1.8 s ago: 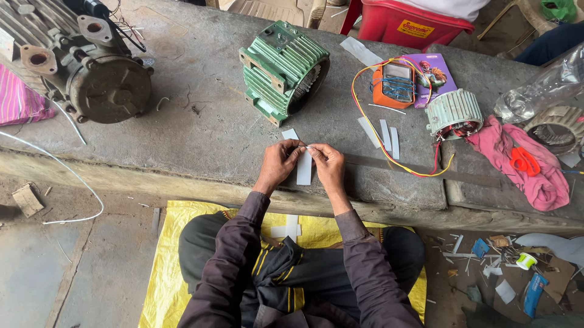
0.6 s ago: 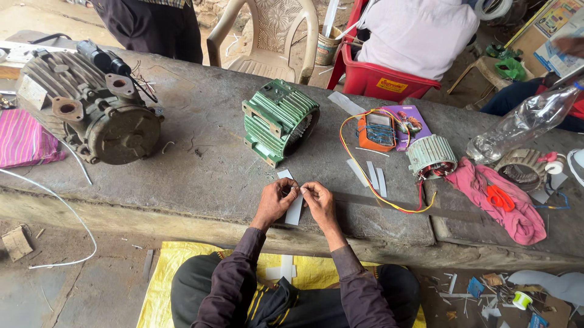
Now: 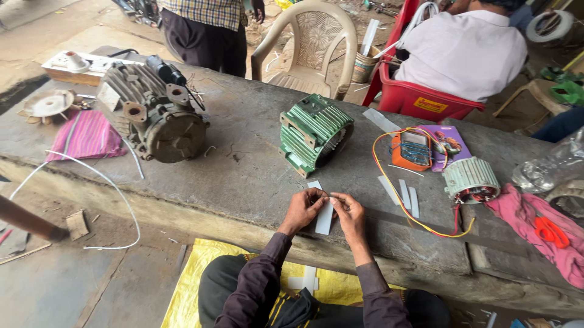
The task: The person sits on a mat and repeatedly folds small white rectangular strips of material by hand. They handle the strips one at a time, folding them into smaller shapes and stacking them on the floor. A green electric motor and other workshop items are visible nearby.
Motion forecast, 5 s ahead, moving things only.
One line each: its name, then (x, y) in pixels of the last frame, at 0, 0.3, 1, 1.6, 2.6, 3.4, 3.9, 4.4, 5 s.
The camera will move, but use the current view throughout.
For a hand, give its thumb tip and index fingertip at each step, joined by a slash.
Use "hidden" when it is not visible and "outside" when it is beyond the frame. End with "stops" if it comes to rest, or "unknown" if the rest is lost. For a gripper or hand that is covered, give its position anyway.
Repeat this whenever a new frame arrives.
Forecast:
right hand: (331, 199)/(330, 195) (332, 197)/(330, 193) (436, 128)/(437, 116) (330, 195)/(328, 194) (332, 197)/(331, 197) (335, 201)/(334, 202) (334, 204)/(333, 204) (331, 200)/(330, 199) (329, 209)/(329, 209)

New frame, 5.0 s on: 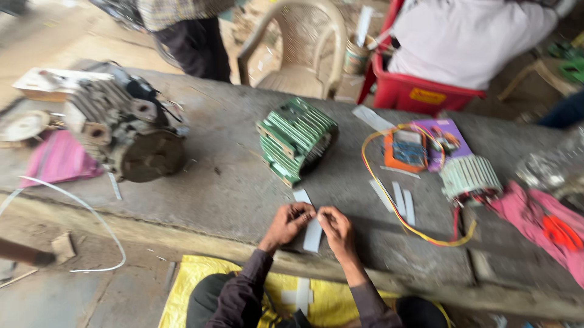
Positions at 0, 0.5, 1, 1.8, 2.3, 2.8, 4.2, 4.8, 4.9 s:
white rectangular insulation strip: (313, 234) (317, 243) (317, 300) (315, 276) (315, 285) (311, 289) (317, 223) stops
left hand: (313, 214)/(313, 216) (315, 228)/(314, 233) (317, 276)/(317, 278) (294, 277)/(299, 273) (305, 279)/(306, 277) (306, 281)/(305, 278) (316, 211)/(316, 210) stops
right hand: (320, 217)/(320, 217) (325, 226)/(323, 220) (329, 273)/(325, 268) (336, 284)/(332, 282) (320, 279)/(319, 274) (317, 280)/(317, 277) (324, 210)/(321, 206) stops

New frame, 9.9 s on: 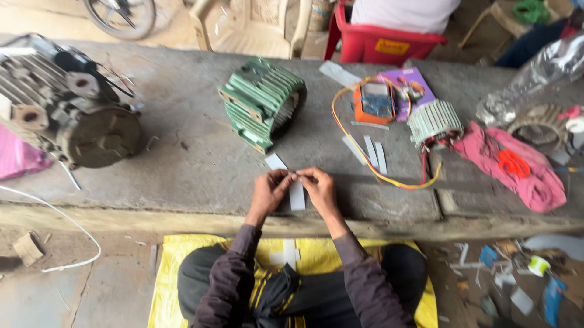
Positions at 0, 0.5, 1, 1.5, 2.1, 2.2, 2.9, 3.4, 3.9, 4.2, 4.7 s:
left hand: (294, 176)/(292, 175) (294, 177)/(294, 173) (293, 174)/(294, 171) (295, 172)/(294, 170) (290, 167)/(290, 171) (293, 169)/(292, 172) (282, 161)/(287, 162) (292, 170)/(294, 167) stops
right hand: (300, 176)/(298, 173) (300, 175)/(298, 172) (299, 173)/(298, 169) (301, 169)/(301, 167) (299, 172)/(298, 168) (298, 172)/(298, 169) (303, 171)/(301, 168) (308, 165)/(304, 163) (302, 174)/(300, 171) stops

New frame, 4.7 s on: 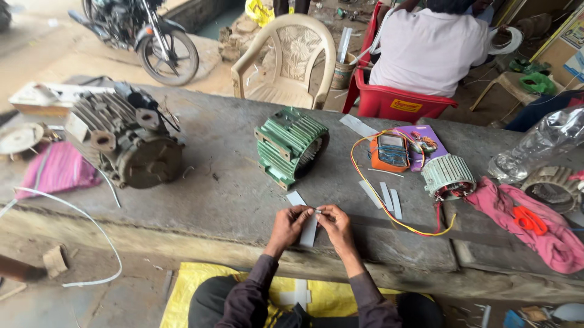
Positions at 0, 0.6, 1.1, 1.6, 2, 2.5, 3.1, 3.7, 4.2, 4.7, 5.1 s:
right hand: (315, 214)/(316, 208) (317, 215)/(315, 212) (318, 215)/(316, 212) (316, 216)/(317, 207) (316, 217)/(316, 214) (318, 219)/(318, 216) (321, 216)/(317, 214) (320, 215)/(317, 212) (319, 214)/(317, 214) (335, 205)/(328, 200) (393, 185)/(376, 174)

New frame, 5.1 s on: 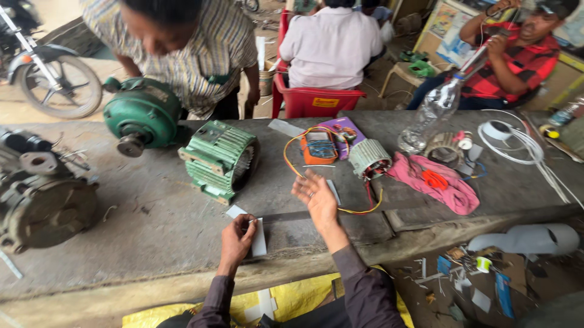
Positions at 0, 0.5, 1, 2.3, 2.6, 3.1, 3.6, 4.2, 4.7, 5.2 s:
white rectangular insulation strip: (258, 237) (257, 238) (238, 225) outside outside outside outside outside (285, 275) (283, 267)
left hand: (255, 221)/(254, 219) (256, 221)/(254, 220) (222, 207)/(224, 206) (274, 323)/outside (282, 319)/(280, 319) (282, 317)/(282, 320) (279, 322)/(279, 327) (280, 316)/(279, 324) (281, 268)/(281, 261) (280, 258)/(280, 256)
right hand: (324, 177)/(307, 170) (350, 164)/(328, 157) (355, 165)/(334, 165) (287, 324)/outside (277, 323)/(276, 326) (279, 321)/(280, 323) (279, 320)/(280, 321) (286, 312)/(286, 313) (294, 261)/(293, 257) (293, 257)/(288, 250)

